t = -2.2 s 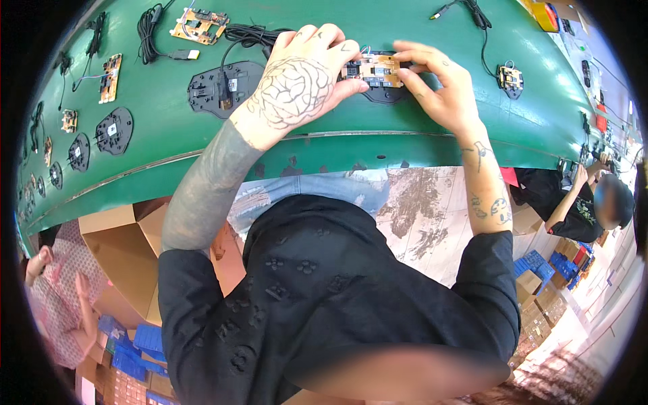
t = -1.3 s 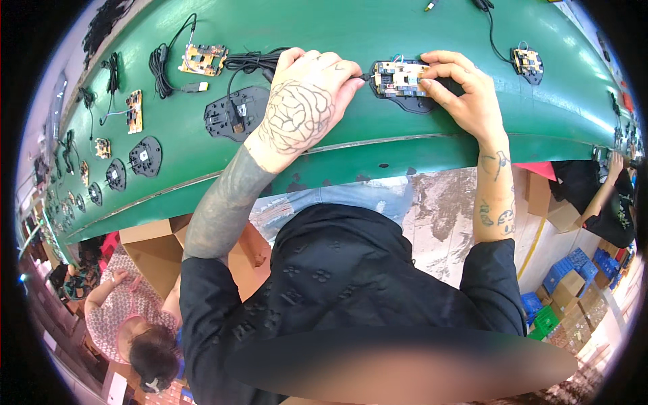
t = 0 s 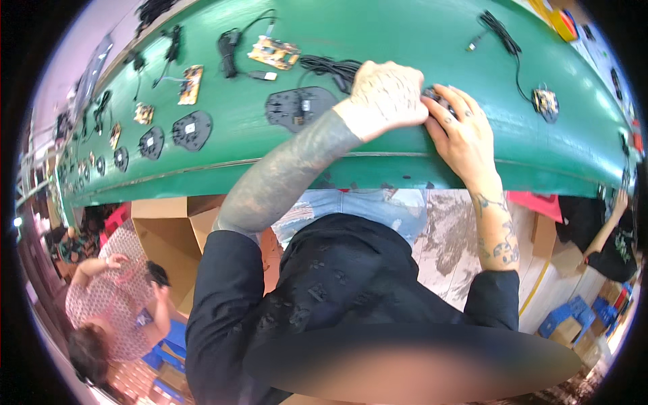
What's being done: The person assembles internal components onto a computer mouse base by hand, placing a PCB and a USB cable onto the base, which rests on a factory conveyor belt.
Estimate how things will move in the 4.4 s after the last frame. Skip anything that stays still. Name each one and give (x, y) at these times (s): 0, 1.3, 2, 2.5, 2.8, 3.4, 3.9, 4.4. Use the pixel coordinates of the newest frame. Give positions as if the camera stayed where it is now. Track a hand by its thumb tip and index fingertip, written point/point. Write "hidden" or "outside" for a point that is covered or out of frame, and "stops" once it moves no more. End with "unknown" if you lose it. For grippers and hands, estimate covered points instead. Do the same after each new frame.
orange and green circuit board with USB cable: (431, 97) hidden (494, 70) stops
black plastic mouse base: (437, 102) hidden (501, 90) stops
orange and green circuit board with USB cable: (274, 52) (274, 52) (364, 26) (359, 40) (367, 68) (345, 69) (350, 60) (339, 68)
black plastic mouse base: (300, 107) (303, 111) (324, 107) (334, 105) (321, 107) stops
left hand: (413, 101)/(405, 94) (301, 112)/(294, 92) (325, 113)/(321, 93) (324, 101)/(319, 85) (340, 77)/(344, 43) (309, 97)/(300, 95) (313, 100)/(306, 96) (319, 95)/(334, 83)
right hand: (425, 118)/(424, 101) (426, 47)/(435, 26) (386, 14)/(388, 22) (355, 48)/(359, 37) (372, 67)/(354, 40) (352, 74)/(344, 46) (354, 66)/(358, 38) (361, 73)/(350, 50)

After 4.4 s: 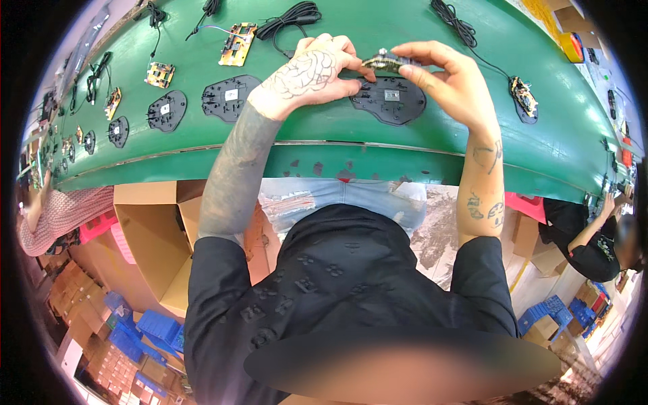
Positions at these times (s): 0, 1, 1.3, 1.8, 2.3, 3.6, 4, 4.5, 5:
orange and green circuit board with USB cable: (390, 63) (391, 97) (389, 94) (371, 63) (384, 69) (382, 70) (381, 69) (409, 50) (498, 58)
black plastic mouse base: (389, 99) (387, 109) (391, 111) (381, 78) (385, 78) (392, 84) (396, 86) (411, 54) (491, 70)
left hand: (351, 84)/(367, 74) (374, 108)/(369, 85) (376, 109)/(371, 82) (368, 73)/(367, 49) (373, 81)/(371, 53) (342, 61)/(340, 60) (348, 59)/(328, 55) (372, 48)/(374, 28) (489, 323)/(537, 314)
right hand: (404, 71)/(395, 47) (419, 119)/(400, 103) (420, 116)/(398, 102) (401, 81)/(386, 66) (410, 74)/(405, 59) (395, 71)/(394, 61) (395, 68)/(395, 56) (401, 53)/(402, 37) (376, 28)/(374, 5)

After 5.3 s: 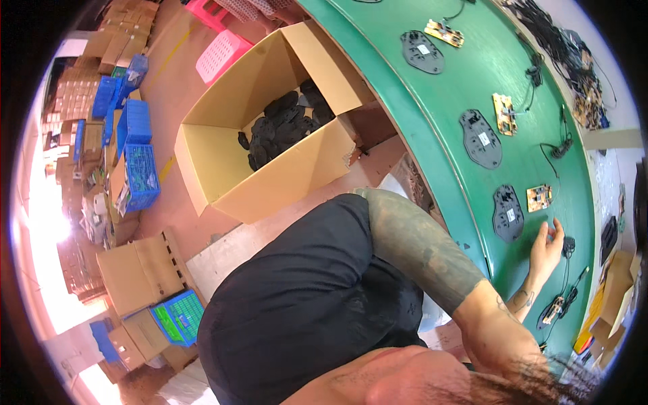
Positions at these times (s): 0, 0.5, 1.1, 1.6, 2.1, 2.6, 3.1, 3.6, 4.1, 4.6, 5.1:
orange and green circuit board with USB cable: (539, 197) (547, 195) (561, 274) (563, 281) (556, 260) (551, 264) (547, 278) (546, 303) (532, 297) (530, 300) (528, 302)
black plastic mouse base: (507, 213) (507, 213) (500, 233) (493, 246) (493, 246) (493, 246) (493, 246) (493, 246) (498, 297) (497, 301) (496, 306)
left hand: (499, 394)/(521, 400) (504, 238)/(519, 234) (498, 231)/(522, 220) (524, 250)/(536, 239) (518, 228)/(513, 218) (510, 234)/(509, 225) (510, 247)/(516, 252) (511, 265)/(520, 267) (517, 275)/(526, 279) (516, 281)/(525, 283) (507, 296)/(522, 287)
right hand: (545, 222)/(555, 218) (528, 184)/(553, 190) (545, 265)/(554, 242) (543, 271)/(549, 245) (538, 255)/(537, 245) (531, 250)/(535, 246) (529, 258)/(539, 251) (532, 295)/(539, 286) (511, 305)/(521, 298) (508, 310)/(519, 301) (506, 315)/(515, 304)

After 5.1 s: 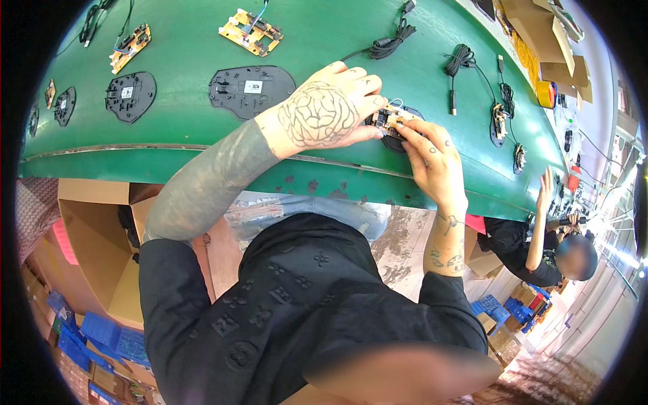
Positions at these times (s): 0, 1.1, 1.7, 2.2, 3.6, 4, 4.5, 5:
orange and green circuit board with USB cable: (392, 119) (401, 125) (399, 121) (398, 120) (406, 124) (398, 118) stops
black plastic mouse base: (394, 140) (399, 148) (403, 141) (397, 137) (375, 135) (368, 131) (372, 133) (377, 133)
left hand: (374, 132)/(381, 104) (378, 134)/(383, 111) (383, 131)/(386, 107) (380, 129)/(387, 102) (380, 135)/(403, 100) (372, 129)/(393, 94) (370, 124)/(382, 90) (378, 127)/(389, 93)
right hand: (404, 145)/(395, 128) (410, 147)/(404, 135) (416, 143)/(410, 128) (414, 140)/(411, 127) (409, 143)/(423, 116) (404, 140)/(412, 114) stops

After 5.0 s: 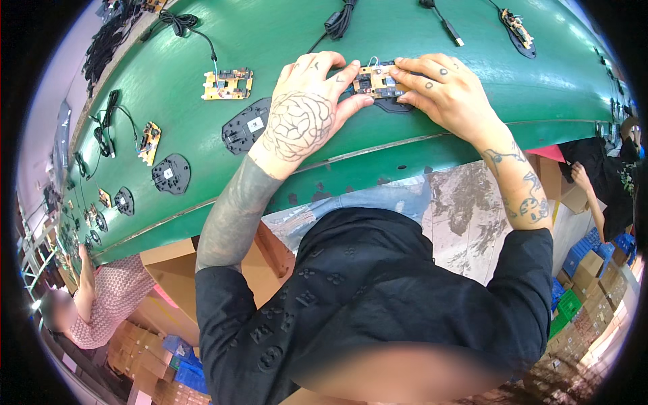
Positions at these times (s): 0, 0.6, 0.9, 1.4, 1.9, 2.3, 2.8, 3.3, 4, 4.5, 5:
orange and green circuit board with USB cable: (379, 81) (379, 83) (384, 82) (382, 83) (384, 80) (385, 80) (393, 82) (394, 79) (404, 79) (413, 81) (421, 80)
black plastic mouse base: (390, 102) (393, 101) (400, 101) (404, 100) (404, 99) (398, 96) (407, 100) (416, 95) (423, 93) (433, 96) (435, 96)
left hand: (366, 102)/(356, 66) (371, 92)/(361, 62) (376, 95)/(365, 65) (382, 94)/(376, 63) (382, 92)/(376, 61) (371, 82)/(364, 53) (378, 86)/(371, 55) (396, 86)/(384, 56) (397, 81)/(387, 47) (404, 78)/(391, 51) (379, 84)/(376, 65)
right hand: (404, 96)/(395, 73) (399, 83)/(389, 57) (412, 75)/(398, 47) (411, 78)/(410, 58) (412, 76)/(412, 64) (387, 68)/(402, 59) (409, 74)/(408, 66) (425, 69)/(425, 62) (432, 72)/(430, 59) (440, 69)/(440, 62) (453, 70)/(445, 53)

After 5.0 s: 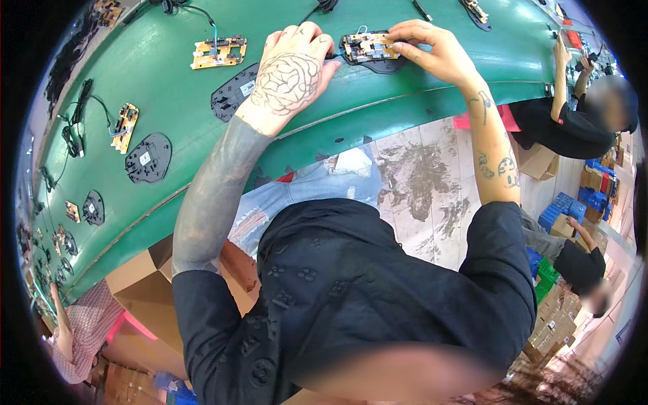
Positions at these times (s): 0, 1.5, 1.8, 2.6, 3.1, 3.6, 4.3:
orange and green circuit board with USB cable: (371, 47) (371, 46) (374, 45) (369, 21) (425, 13) stops
black plastic mouse base: (383, 63) (382, 65) (385, 63) (416, 41) (435, 28) stops
orange and green circuit board with USB cable: (219, 53) (219, 53) (219, 53) (219, 53) (211, 49) (242, 7) (270, 15)
black plastic mouse base: (235, 94) (235, 94) (235, 94) (235, 94) (259, 87) (241, 92) (263, 81)
left hand: (334, 62)/(331, 47) (338, 51)/(334, 49) (338, 49)/(330, 46) (314, 9)/outside (257, 110)/(238, 75) (249, 109)/(224, 75) (260, 66)/(256, 37)
right hand: (396, 45)/(388, 34) (389, 48)/(389, 39) (390, 48)/(386, 38) (361, 32)/(362, 22) (264, 40)/(269, 9) outside (274, 28)/(252, 11)

